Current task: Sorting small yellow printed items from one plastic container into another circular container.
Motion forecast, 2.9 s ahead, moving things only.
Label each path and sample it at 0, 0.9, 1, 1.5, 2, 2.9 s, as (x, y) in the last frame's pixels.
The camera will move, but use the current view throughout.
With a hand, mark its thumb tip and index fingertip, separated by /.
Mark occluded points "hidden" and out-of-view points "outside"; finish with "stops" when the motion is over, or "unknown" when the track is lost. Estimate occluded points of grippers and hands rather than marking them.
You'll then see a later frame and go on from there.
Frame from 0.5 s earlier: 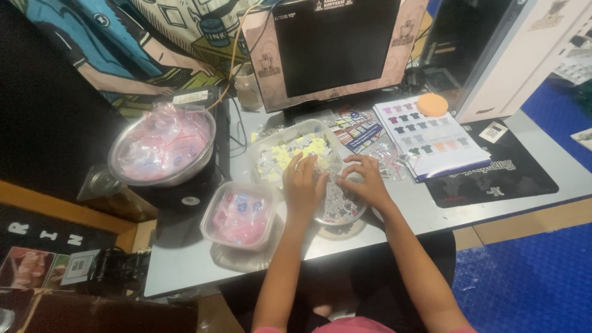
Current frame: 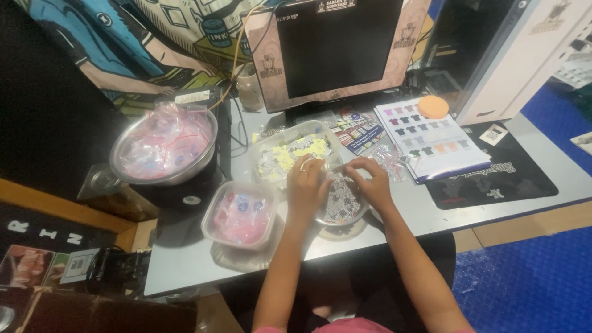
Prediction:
small clear zip bag: (334, 172) (338, 178) (339, 177) (343, 178) (345, 180) (334, 175)
left hand: (337, 179)/(323, 162) (348, 189)/(339, 168) (349, 189)/(341, 168) (348, 188)/(343, 172) (346, 183)/(349, 174) (323, 168)/(315, 154)
right hand: (345, 168)/(346, 166) (342, 176)/(345, 173) (343, 175)/(346, 169) (342, 177)/(348, 167) (344, 181)/(344, 175) (344, 174)/(346, 171)

